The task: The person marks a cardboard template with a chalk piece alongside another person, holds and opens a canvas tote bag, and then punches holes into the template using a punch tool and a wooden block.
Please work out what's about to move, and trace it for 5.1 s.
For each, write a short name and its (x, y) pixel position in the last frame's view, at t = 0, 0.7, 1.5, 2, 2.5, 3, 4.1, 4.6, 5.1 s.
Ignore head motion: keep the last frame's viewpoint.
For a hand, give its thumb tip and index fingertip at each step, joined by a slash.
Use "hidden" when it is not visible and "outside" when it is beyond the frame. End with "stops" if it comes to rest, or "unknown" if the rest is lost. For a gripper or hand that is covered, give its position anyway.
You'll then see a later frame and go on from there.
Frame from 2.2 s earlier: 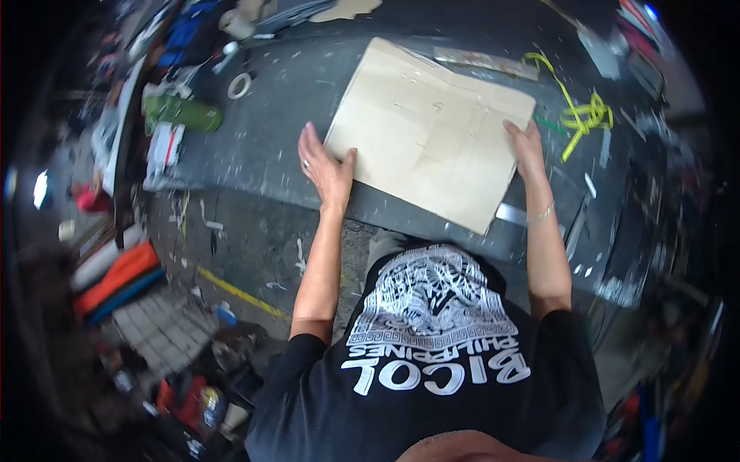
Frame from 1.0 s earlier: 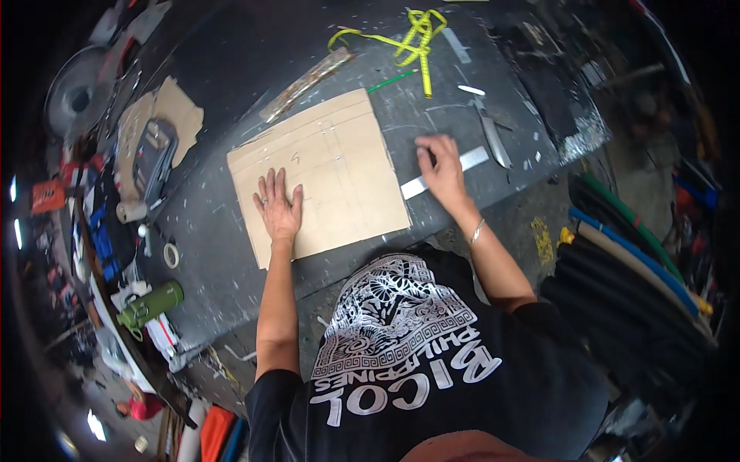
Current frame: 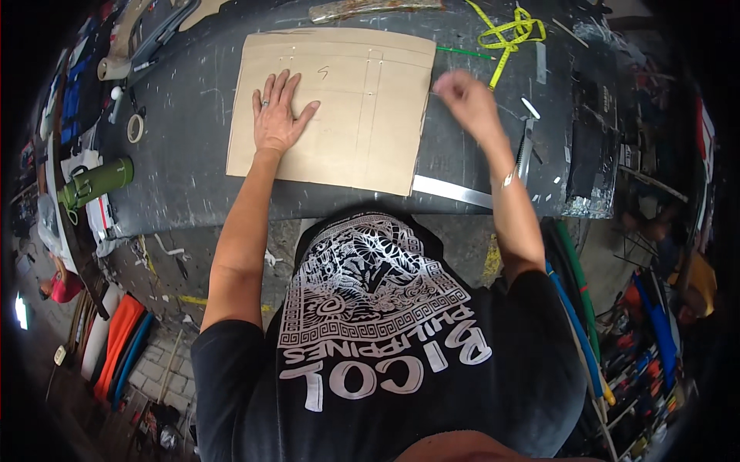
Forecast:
long metal ruler: (445, 191) (445, 191) (445, 191) (416, 194) (424, 199) (474, 145) (437, 189) stops
thin metal punch tool: hidden hidden (349, 147) (284, 132) (231, 125) (213, 146) (303, 109) (349, 105) (342, 95)
worn wooden block: (376, 7) (376, 7) (376, 7) (376, 7) (376, 7) hidden hidden (415, 178) (416, 184)
left hand: (321, 105)/(300, 75) (323, 101)/(300, 73) (325, 115)/(327, 95) (285, 133)/(290, 133) (265, 144)/(241, 141) (236, 153)/(226, 159) (320, 135)/(300, 123) (347, 118)/(351, 109) (346, 100)/(346, 94)
right hand: (445, 89)/(446, 87) outside (368, 131)/(375, 128) (412, 185)/(430, 167) (466, 241)/(474, 230) (488, 244)/(506, 238) (396, 24)/(410, 13) (403, 189)/(413, 187) (403, 195)/(422, 187)

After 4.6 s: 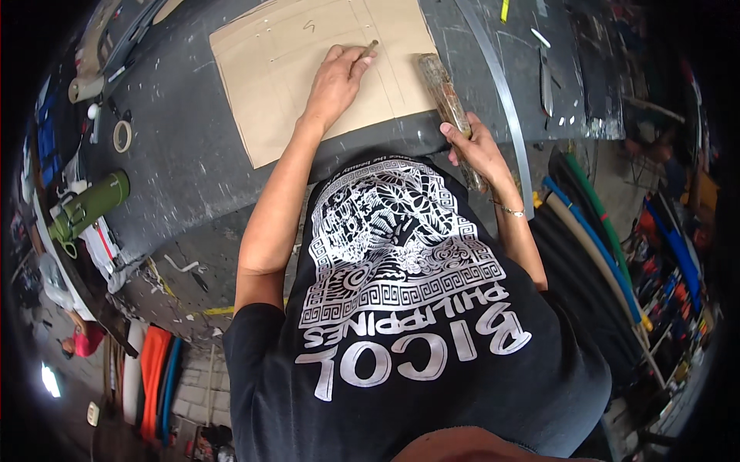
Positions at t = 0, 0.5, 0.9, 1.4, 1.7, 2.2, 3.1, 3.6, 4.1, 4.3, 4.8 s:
thin metal punch tool: (368, 50) (357, 42) (359, 42) (358, 40) (358, 40) (358, 41) (349, 36) (347, 36) (346, 35) (347, 37) (383, 95)
worn wooden block: (451, 113) (449, 123) (431, 79) (458, 72) (461, 74) (454, 72) (446, 91) (448, 93) (446, 92) (445, 94) (443, 102)
left hand: (370, 61)/(369, 54) (363, 45)/(360, 41) (364, 45)/(361, 41) (362, 43)/(359, 41) (362, 42)/(359, 40) (362, 42)/(359, 41) (349, 38)/(361, 50) (348, 38)/(360, 49) (347, 38)/(360, 51) (351, 43)/(359, 52) (392, 101)/(390, 94)
right hand: (443, 125)/(448, 125) (442, 133)/(452, 126) (427, 105)/(437, 95) (431, 95)/(443, 81) (432, 96)/(444, 79) (426, 93)/(439, 80) (433, 118)/(442, 110) (435, 118)/(444, 110) (433, 119)/(441, 107) (433, 120)/(442, 109) (434, 131)/(441, 119)

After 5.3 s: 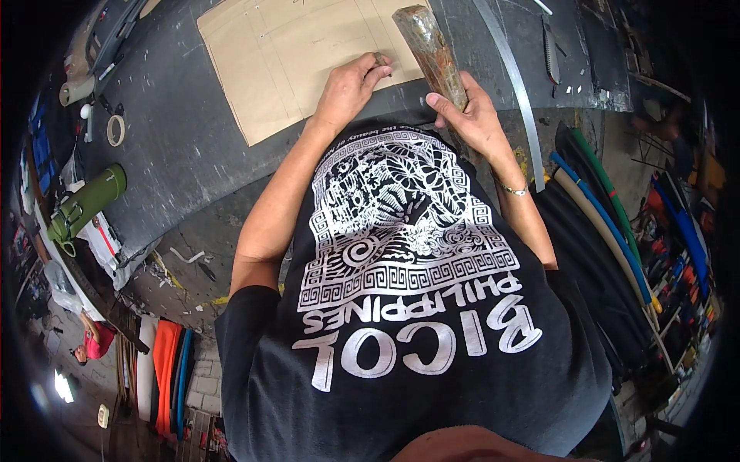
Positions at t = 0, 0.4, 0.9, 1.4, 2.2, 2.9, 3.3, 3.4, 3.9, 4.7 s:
worn wooden block: (438, 67) (448, 71) (467, 85) (460, 83) (449, 85) stops
left hand: (392, 69)/(387, 65) (401, 69)/(397, 63) (405, 68)/(403, 63) (390, 73)/(387, 69) stops
right hand: (431, 98)/(439, 86) (438, 97)/(447, 89) (448, 107)/(450, 87) (444, 107)/(449, 84) (437, 106)/(440, 87) (440, 101)/(441, 92) stops

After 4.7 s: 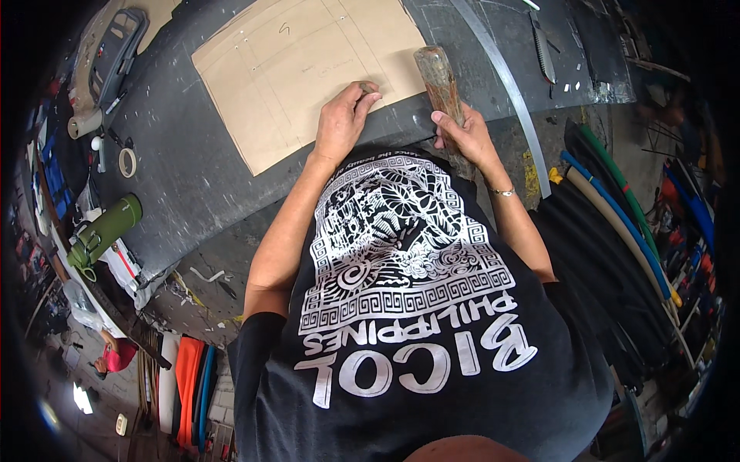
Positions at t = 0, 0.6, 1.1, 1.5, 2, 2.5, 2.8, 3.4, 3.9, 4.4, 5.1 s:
thin metal punch tool: (370, 88) (356, 94) (355, 95) (382, 79) (396, 72) (382, 77) (351, 83) (355, 89) (359, 86) (367, 85) (293, 98)
worn wooden block: (444, 98) (437, 104) (429, 106) (444, 121) (453, 151) (452, 145) (449, 143) (448, 144) (446, 143) (399, 69) (414, 110)
left hand: (381, 96)/(375, 92) (368, 98)/(362, 95) (365, 100)/(356, 99) (389, 85)/(385, 80) (399, 79)/(396, 74) (392, 85)/(384, 82) (364, 85)/(362, 82) (367, 91)/(362, 88) (372, 93)/(365, 89) (377, 92)/(368, 89) (299, 98)/(303, 94)
right hand: (435, 115)/(435, 107) (428, 116)/(428, 115) (422, 118)/(420, 116) (438, 141)/(446, 135) (442, 168)/(456, 162) (452, 169)/(456, 161) (450, 166)/(458, 164) (445, 168)/(453, 166) (444, 167)/(453, 158) (408, 116)/(414, 68) (421, 139)/(428, 103)

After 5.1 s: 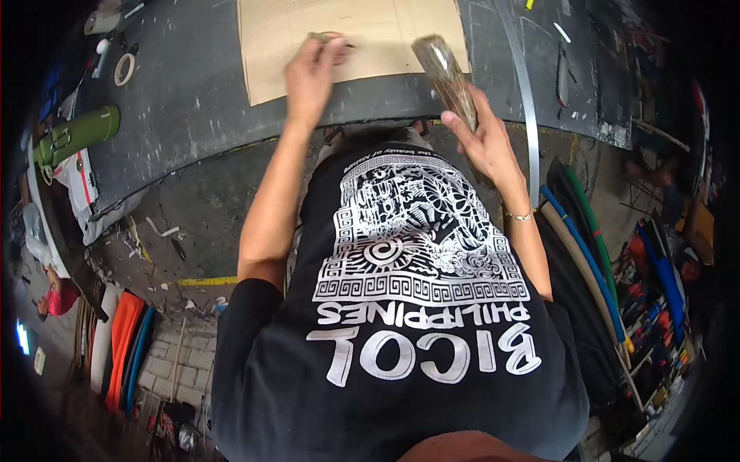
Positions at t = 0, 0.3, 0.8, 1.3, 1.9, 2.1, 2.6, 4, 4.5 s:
thin metal punch tool: (330, 39) (294, 74) (303, 72) (308, 69) (312, 69) (277, 77) (201, 103) (235, 92) (236, 92)
worn wooden block: (449, 87) (420, 129) (423, 130) (386, 99) (346, 58) (295, 78) (513, 53) stops
left hand: (337, 41)/(340, 40) (302, 74)/(304, 72) (314, 75)/(313, 71) (317, 76)/(313, 73) (320, 77)/(314, 73) (315, 77)/(311, 73) (217, 104)/(228, 95) (242, 100)/(237, 87) (245, 100)/(240, 88)
right hand: (449, 114)/(462, 86) (428, 153)/(438, 128) (426, 153)/(439, 134) (395, 127)/(406, 100) (333, 86)/(337, 31) (320, 105)/(326, 57) (505, 75)/(522, 59) (503, 79)/(510, 66) unknown

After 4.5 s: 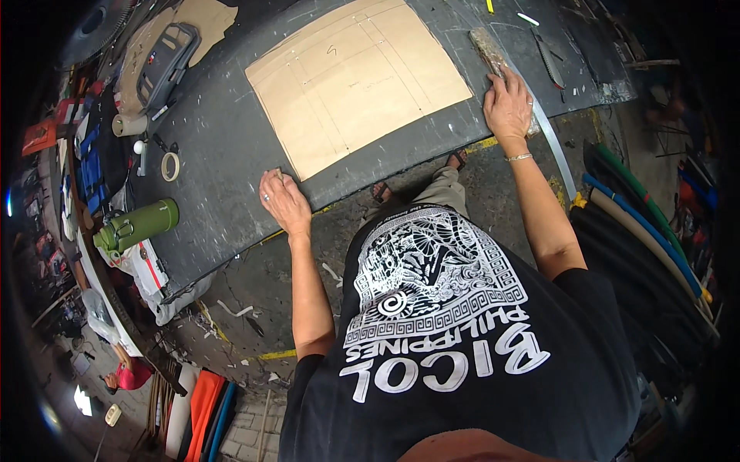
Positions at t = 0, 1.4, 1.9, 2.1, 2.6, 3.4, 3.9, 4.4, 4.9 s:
thin metal punch tool: (279, 174) (609, 183) (402, 120) (391, 98) (410, 95) (426, 94) (400, 93) (316, 151) (322, 153)
worn wooden block: (494, 58) (494, 58) (494, 58) (494, 58) (497, 68) (480, 93) (473, 98) (452, 151) (405, 154)
left hand: (289, 180)/(282, 170) (589, 225)/(583, 208) (418, 129)/(419, 126) (399, 101)/(398, 97) (418, 97)/(416, 93) (432, 100)/(427, 97) (404, 97)/(402, 93) (325, 150)/(323, 147) (330, 153)/(328, 150)

